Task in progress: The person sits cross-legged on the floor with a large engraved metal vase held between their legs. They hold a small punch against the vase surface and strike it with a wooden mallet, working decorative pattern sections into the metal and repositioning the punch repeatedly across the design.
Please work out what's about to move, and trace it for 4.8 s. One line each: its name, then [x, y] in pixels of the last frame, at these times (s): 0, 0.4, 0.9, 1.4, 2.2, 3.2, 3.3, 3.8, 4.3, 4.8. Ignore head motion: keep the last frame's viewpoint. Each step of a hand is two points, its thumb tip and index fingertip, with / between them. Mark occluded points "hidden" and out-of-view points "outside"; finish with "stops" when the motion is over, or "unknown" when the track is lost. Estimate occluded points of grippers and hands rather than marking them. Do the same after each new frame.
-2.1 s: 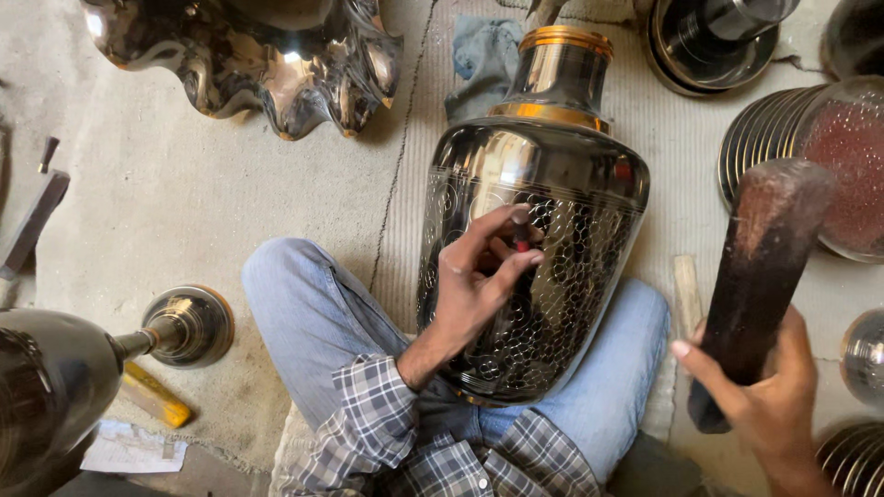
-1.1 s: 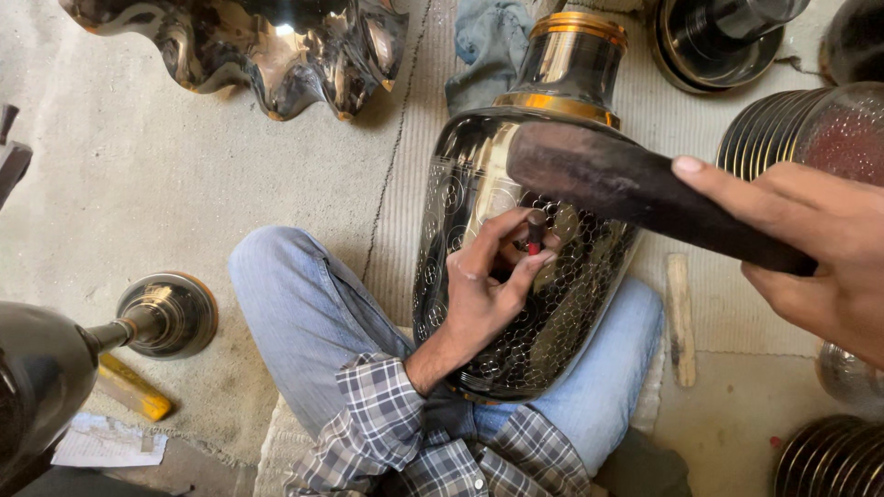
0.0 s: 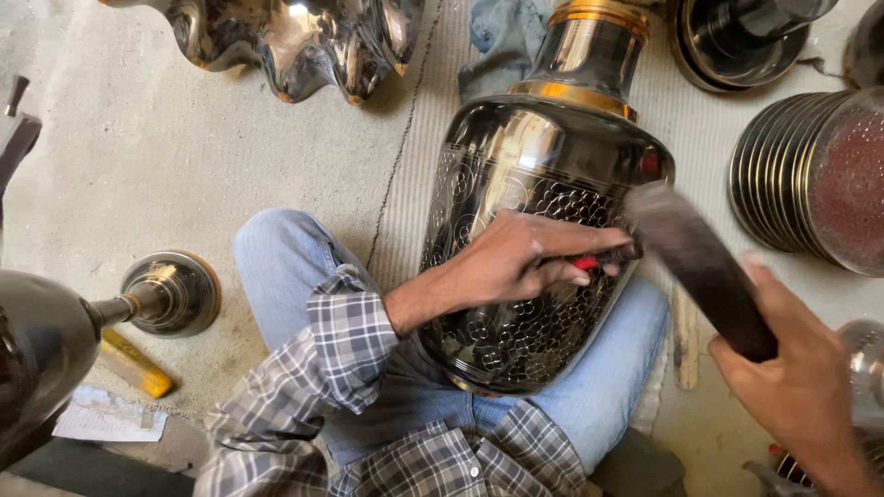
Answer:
dark wooden mallet: [702, 273] [710, 304] [761, 366] [688, 347] [729, 230] [657, 220] [680, 205] [735, 257] [714, 318] [778, 421]
small metal punch with red band: [599, 258] [608, 272] [610, 300] [607, 305] [576, 243] [532, 249] [541, 246] [580, 256] [598, 282] [602, 310]
left hand: [584, 270]/[621, 242] [592, 282]/[639, 257] [569, 291]/[651, 292] [581, 295]/[645, 297] [566, 259]/[589, 217] [546, 257]/[525, 217] [553, 256]/[538, 212] [575, 275]/[598, 236] [581, 290]/[621, 266] [573, 311]/[635, 305]
right hand: [713, 341]/[777, 254] [706, 369]/[768, 310] [680, 385]/[788, 358] [673, 375]/[741, 356] [738, 308]/[757, 223] [744, 253]/[688, 183] [752, 252]/[707, 179] [755, 332]/[772, 233] [704, 370]/[753, 303] [690, 391]/[808, 392]

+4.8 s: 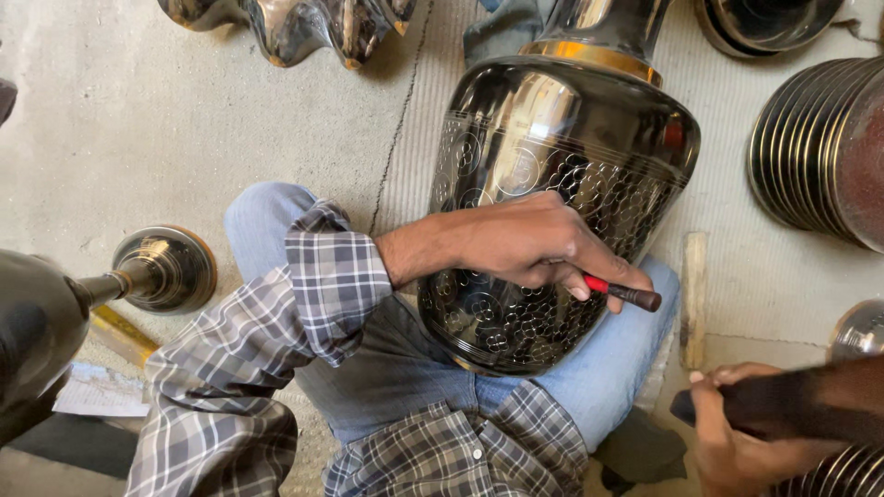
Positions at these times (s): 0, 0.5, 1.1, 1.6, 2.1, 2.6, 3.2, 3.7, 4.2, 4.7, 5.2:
dark wooden mallet: [787, 403] [790, 439] [693, 325] [712, 261] [686, 196] [630, 214] [748, 283] [726, 314] [702, 349] [673, 391] [673, 391]
small metal punch with red band: [612, 290] [608, 305] [580, 232] [590, 240] [555, 233] [528, 239] [466, 264] [516, 338] [507, 361] [496, 388] [501, 404]
left hand: [582, 291]/[647, 286] [579, 306]/[642, 309] [577, 253]/[597, 206] [575, 254]/[614, 214] [556, 244]/[567, 196] [541, 246]/[524, 204] [484, 276]/[467, 238] [521, 341]/[534, 325] [534, 401]/[553, 388] [527, 405]/[522, 392] [535, 417]/[532, 406]
right hand: [696, 371]/[821, 375] [689, 378]/[776, 362] [636, 360]/[686, 338] [751, 326]/[800, 268] [741, 281]/[755, 179] [713, 267]/[660, 185] [683, 323]/[768, 267] [621, 364]/[669, 325] [552, 378]/[551, 351] [528, 413]/[522, 394] [535, 425]/[526, 407]

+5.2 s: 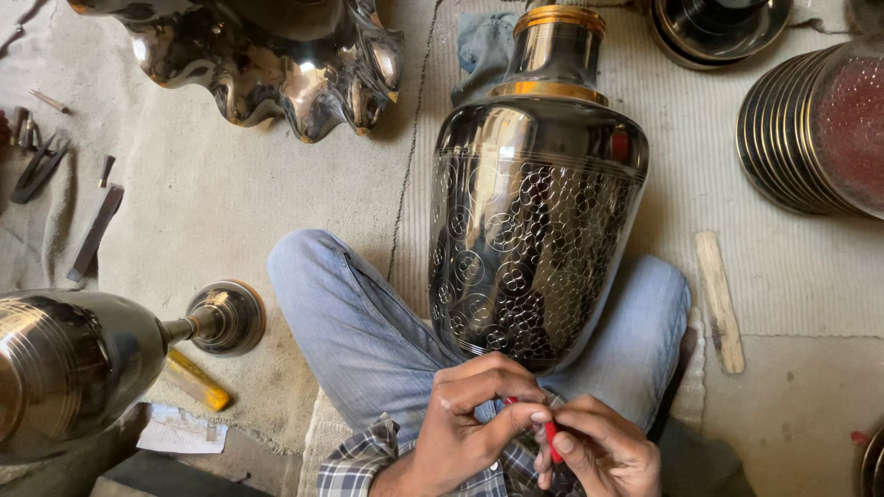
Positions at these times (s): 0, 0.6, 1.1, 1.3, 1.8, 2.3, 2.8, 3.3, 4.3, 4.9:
dark wooden mallet: [675, 376] [675, 376] [675, 376] [675, 376] [677, 390] [678, 399] [775, 341] [731, 233] [676, 247] [715, 297]
small metal punch with red band: [511, 400] [509, 404] [504, 401] [492, 370] [469, 307] [419, 248] [475, 239] [512, 243] [546, 248] [579, 265]
small metal punch with red band: [552, 439] [555, 445] [573, 420] [573, 422] hidden hidden hidden hidden outside outside
left hand: [544, 410]/[541, 401] [544, 410]/[545, 384] [524, 409]/[523, 399] [527, 431]/[540, 406] [482, 324]/[475, 290] [442, 264]/[416, 227] [492, 254]/[467, 213] [529, 257]/[504, 213] [552, 263]/[553, 221] [561, 270]/[595, 245]
right hand: [561, 434]/[549, 416] [564, 442]/[557, 418] [572, 425]/[581, 404] [558, 431]/[573, 394] [669, 387]/[697, 357] [681, 391]/[709, 358] [713, 391]/[743, 336] [704, 337]/[751, 254] [766, 312]/[714, 219] [732, 362]/[757, 279]

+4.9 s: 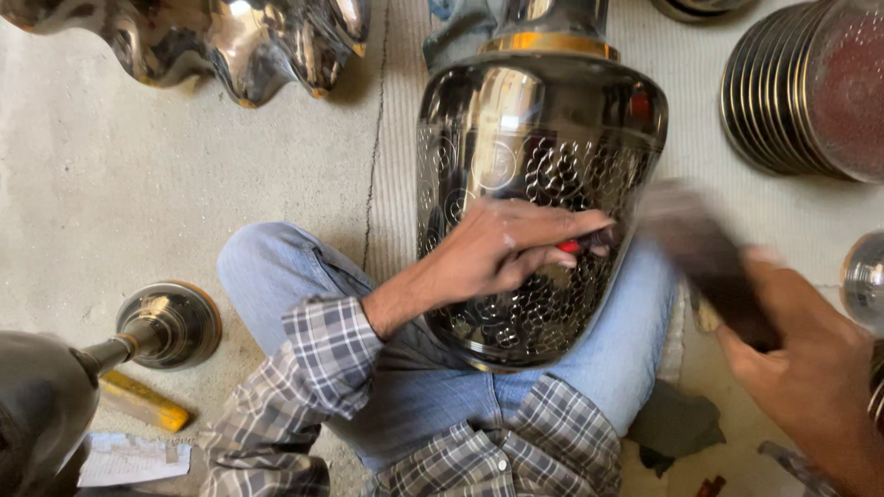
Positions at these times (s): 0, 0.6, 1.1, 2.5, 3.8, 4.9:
dark wooden mallet: [711, 269] [696, 330] [712, 292] [643, 181] [737, 382] [754, 446]
small metal punch with red band: [580, 244] [594, 285] [556, 213] [514, 237] [590, 315] [588, 321]
left hand: [559, 250]/[601, 224] [564, 290]/[627, 280] [556, 243]/[580, 186] [530, 243]/[511, 208] [554, 297]/[625, 310] [549, 302]/[614, 325]
right hand: [721, 329]/[755, 249] [679, 362]/[726, 332] [675, 333]/[740, 289] [738, 234]/[663, 164] [684, 387]/[722, 377] [668, 395]/[686, 396]

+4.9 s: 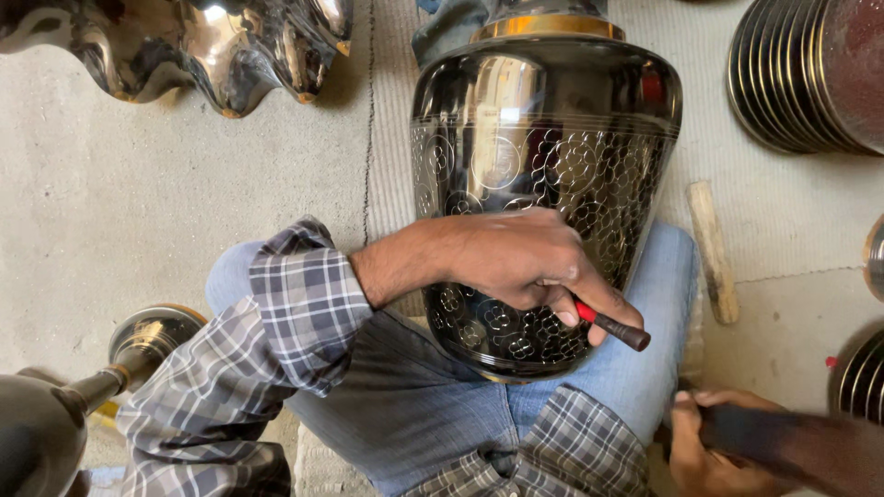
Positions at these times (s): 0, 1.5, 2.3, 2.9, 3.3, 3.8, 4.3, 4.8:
dark wooden mallet: [787, 442] [648, 220] [790, 330] [696, 351] [737, 372] [684, 308] [617, 259] [718, 282]
small metal punch with red band: [605, 322] [519, 254] [579, 296] [606, 295] [598, 317] [524, 251] [550, 266] [574, 281]
left hand: [561, 303]/[633, 324] [530, 270]/[511, 225] [538, 282]/[601, 278] [576, 308]/[638, 300] [551, 298]/[625, 311] [540, 266]/[542, 220] [527, 276]/[508, 249] [549, 293]/[588, 266]
right hand: [690, 391]/[709, 391] [724, 284]/[691, 194] [721, 370]/[749, 351] [674, 383]/[732, 348] [693, 387]/[729, 369] [683, 350]/[726, 292] [733, 309]/[690, 228] [709, 358]/[739, 278]

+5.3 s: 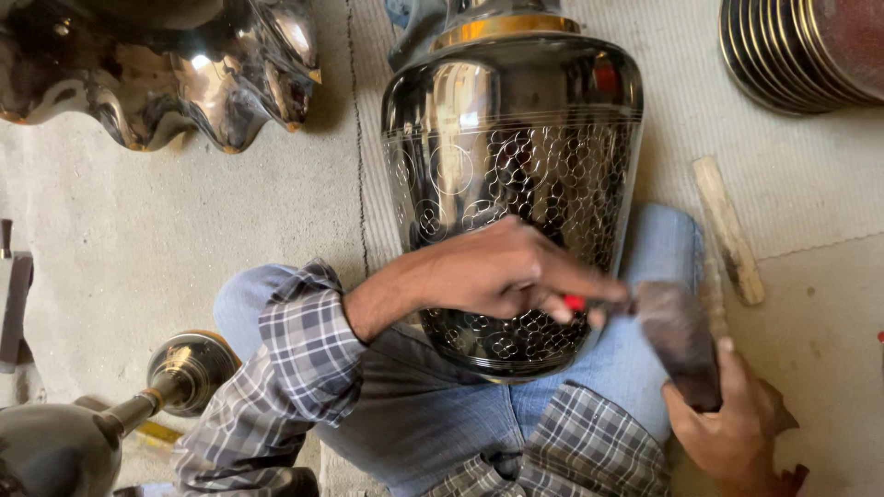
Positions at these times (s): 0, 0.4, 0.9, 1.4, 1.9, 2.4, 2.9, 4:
dark wooden mallet: [680, 345] [786, 402] [778, 308] [672, 252] [658, 248] [702, 306] [750, 353] [705, 340]
small metal punch with red band: [591, 304] [603, 294] [588, 287] [507, 257] [542, 262] [595, 280] [600, 310] [610, 299]
left hand: [559, 299]/[621, 291] [577, 309]/[640, 291] [554, 292]/[607, 275] [527, 267]/[510, 228] [546, 267]/[555, 236] [565, 287]/[615, 271] [560, 314]/[629, 302] [571, 306]/[641, 294]
right hand: [675, 375]/[726, 341] [714, 378]/[809, 360] [700, 358]/[762, 315] [716, 322]/[726, 236] [748, 317]/[705, 238] [698, 368]/[748, 301] [696, 372]/[762, 337] [688, 366]/[724, 351]

